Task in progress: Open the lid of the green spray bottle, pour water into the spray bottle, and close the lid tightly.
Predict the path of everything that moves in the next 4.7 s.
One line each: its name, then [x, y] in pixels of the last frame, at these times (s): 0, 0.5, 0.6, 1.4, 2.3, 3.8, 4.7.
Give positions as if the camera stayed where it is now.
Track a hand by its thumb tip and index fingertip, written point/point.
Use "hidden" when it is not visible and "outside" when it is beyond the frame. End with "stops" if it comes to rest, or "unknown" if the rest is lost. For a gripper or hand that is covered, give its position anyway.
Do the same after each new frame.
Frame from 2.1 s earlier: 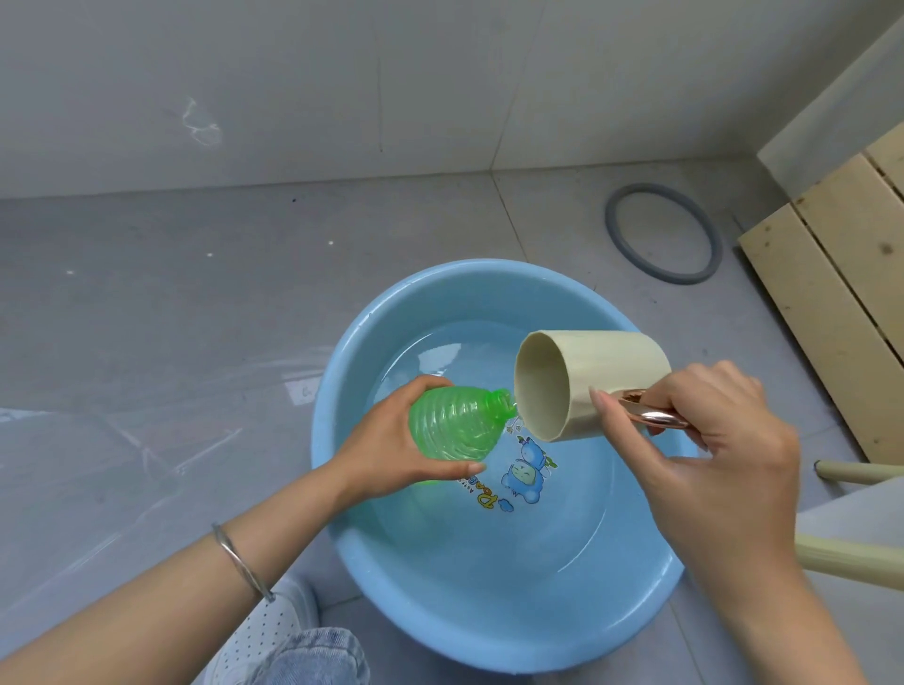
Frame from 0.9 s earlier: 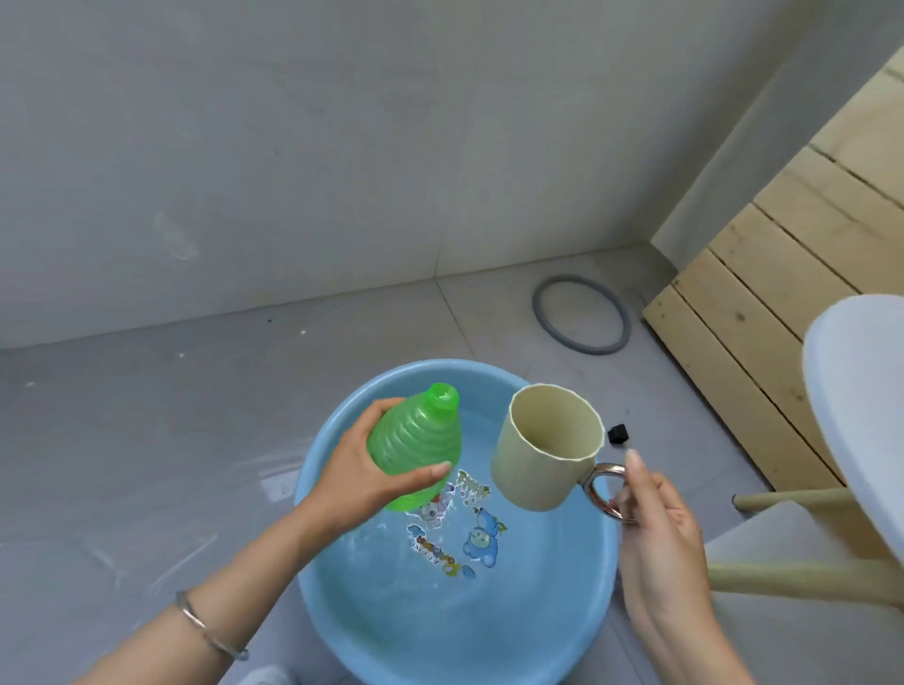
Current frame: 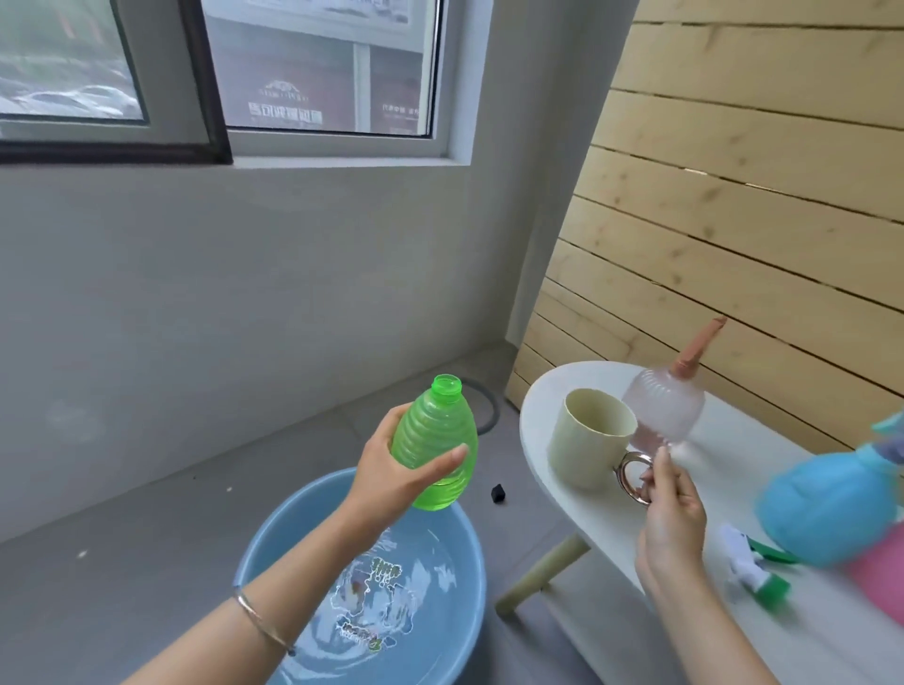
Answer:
green ribbed spray bottle: [435, 442] [558, 443] [594, 453] [783, 581] [806, 609] [788, 616] [797, 610]
white and green trigger spray head: [754, 568] [754, 568] [754, 568] outside outside outside outside
cream mug with metal ring handle: [590, 439] [629, 451] stops
left hand: [465, 457]/[438, 411] [597, 463]/[557, 406] [641, 479]/[590, 414] [846, 633]/[775, 536] [865, 663]/[800, 565] [840, 660]/[781, 563] [855, 663]/[778, 559]
right hand: [664, 446]/[651, 477] [689, 471]/[685, 482] [721, 506]/[727, 503] outside outside [816, 554]/[866, 549] outside

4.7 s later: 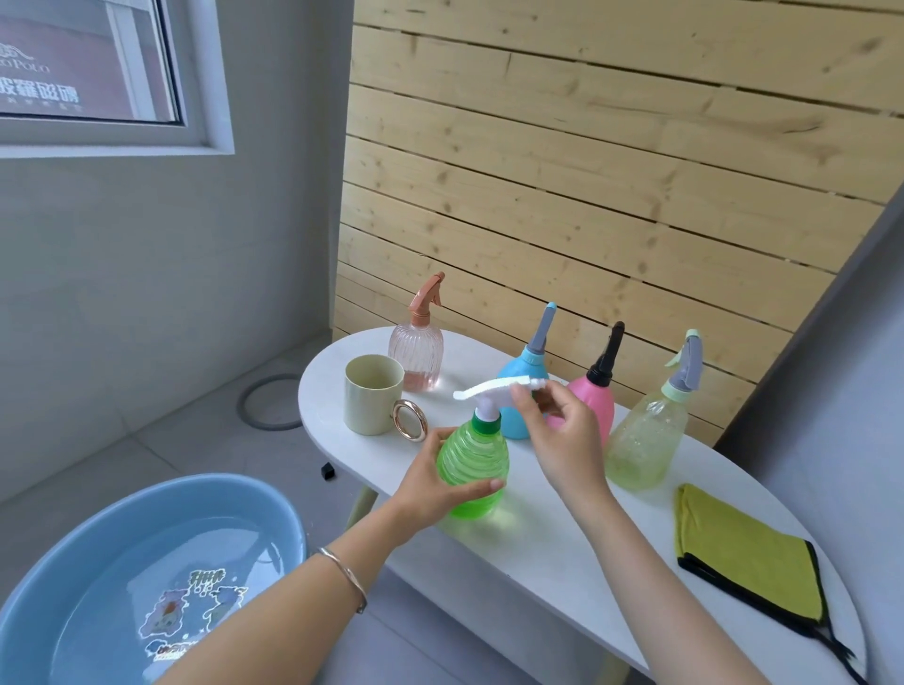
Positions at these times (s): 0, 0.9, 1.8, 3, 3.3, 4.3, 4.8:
green ribbed spray bottle: [473, 466] [471, 469] [470, 467] [488, 425] [478, 351] [455, 349] [450, 360]
white and green trigger spray head: [494, 395] [496, 405] [495, 403] [503, 321] [505, 213] [478, 291] [475, 304]
left hand: [499, 485]/[466, 438] [496, 486]/[466, 440] [495, 488]/[465, 440] [510, 420]/[507, 396] [471, 339]/[507, 349] [437, 361]/[431, 328] [441, 368]/[435, 335]
right hand: [516, 384]/[517, 393] [457, 421]/[500, 418] [476, 422]/[470, 407] [491, 356]/[491, 344] [509, 285]/[486, 268] [459, 315]/[477, 315] [455, 325]/[475, 327]

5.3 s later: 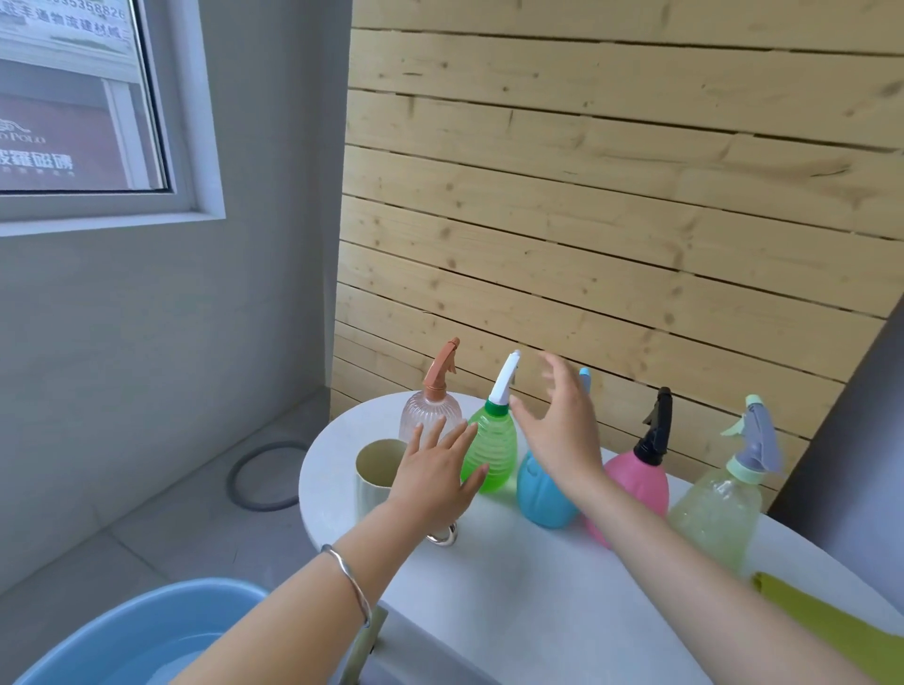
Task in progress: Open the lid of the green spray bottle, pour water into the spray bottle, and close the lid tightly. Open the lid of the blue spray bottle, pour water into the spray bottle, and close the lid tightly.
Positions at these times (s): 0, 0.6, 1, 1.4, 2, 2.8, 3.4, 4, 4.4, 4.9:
cream mug with metal ring handle: [379, 475] [379, 475] [379, 475] [379, 475] [379, 475] [379, 475] [379, 475] [379, 475] [379, 475] [266, 526]
blue spray bottle: [544, 490] [543, 476] [530, 431] [512, 461] [531, 460] [518, 502] [459, 512] [428, 540] [366, 542] [173, 590]
grey and blue trigger spray head: [583, 380] [566, 401] [597, 353] [608, 327] [588, 306] [581, 319] [568, 483] [531, 584] [538, 594] [538, 594]
left hand: [485, 457]/[474, 413] [549, 503]/[513, 435] [584, 488]/[518, 414] [506, 436]/[544, 471] [494, 417]/[534, 439] [567, 525]/[556, 497] [483, 509]/[465, 489] [453, 546]/[437, 516] [374, 556]/[370, 524] [147, 606]/[147, 574]
right hand: [513, 395]/[538, 352] [545, 426]/[558, 419] [547, 376]/[560, 381] [604, 369]/[557, 368] [593, 352]/[565, 364] [584, 363]/[558, 360] [555, 512]/[566, 495] [530, 586]/[539, 572] [473, 500]/[473, 508] [349, 496]/[348, 533]

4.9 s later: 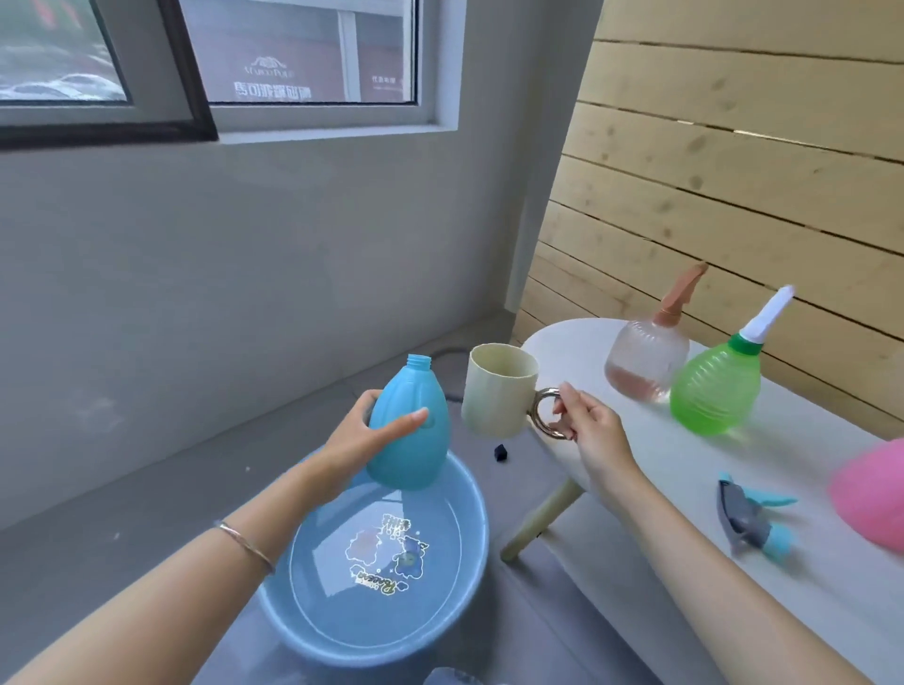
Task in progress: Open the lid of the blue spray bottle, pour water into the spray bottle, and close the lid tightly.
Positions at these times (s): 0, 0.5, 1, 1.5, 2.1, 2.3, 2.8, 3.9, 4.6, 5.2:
cream mug with metal ring handle: [499, 390] [376, 476] [373, 498] [343, 506] [343, 474] [340, 471] [342, 471] [323, 466] [312, 462] [303, 459]
blue spray bottle: [408, 425] [316, 472] [316, 502] [310, 504] [322, 514] [333, 519] [344, 529] stops
left hand: [426, 417]/[409, 402] [329, 469]/[323, 453] [329, 500]/[314, 486] [322, 502]/[308, 486] [337, 522]/[326, 490] [350, 535]/[338, 498] [360, 556]/[348, 507] stops
right hand: [562, 387]/[559, 417] [421, 467]/[445, 485] [408, 498]/[425, 512] [368, 509]/[389, 522] [409, 469]/[435, 501] [409, 464]/[443, 494] [417, 466]/[436, 483] [398, 458]/[422, 476] [391, 458]/[412, 471] [381, 458]/[404, 473]

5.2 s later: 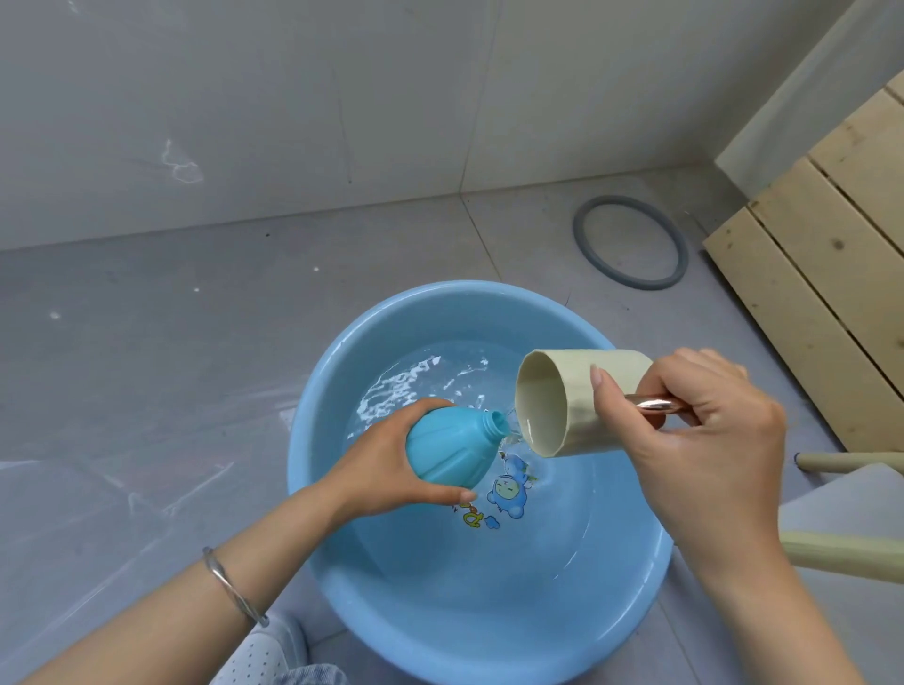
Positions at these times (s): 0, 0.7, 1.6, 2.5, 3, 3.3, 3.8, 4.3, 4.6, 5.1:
cream mug with metal ring handle: [576, 401] [562, 378] [534, 452] [548, 427] [545, 416] [548, 406] [550, 392] [546, 382] [538, 377] [538, 383]
blue spray bottle: [453, 446] [452, 446] [429, 436] stops
left hand: [475, 501]/[459, 410] [474, 499]/[458, 412] [457, 482]/[434, 404] stops
right hand: [603, 373]/[652, 428] [564, 380]/[615, 439] [534, 431]/[555, 459] [608, 404]/[657, 458] [600, 387]/[627, 433] [585, 380]/[631, 429] [579, 375]/[632, 423] [557, 376]/[609, 423] [535, 385]/[591, 428] [559, 379]/[606, 427]

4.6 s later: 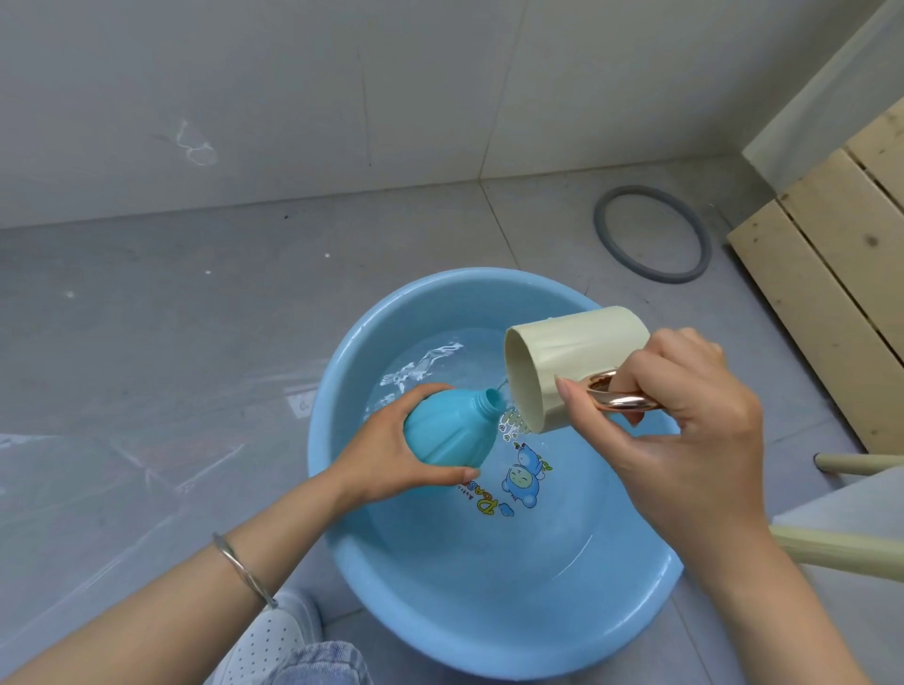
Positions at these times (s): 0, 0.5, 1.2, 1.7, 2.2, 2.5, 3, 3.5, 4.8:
cream mug with metal ring handle: [571, 364] [568, 371] [569, 452] [571, 439] [576, 390] [568, 383] [573, 372] [576, 359] [570, 459]
right hand: [568, 372]/[625, 418] [590, 367]/[637, 418] [575, 428]/[608, 457] [602, 408]/[630, 454] [638, 367]/[671, 422] [612, 363]/[652, 411] [597, 361]/[647, 410] [577, 361]/[629, 404] [577, 437]/[612, 466]

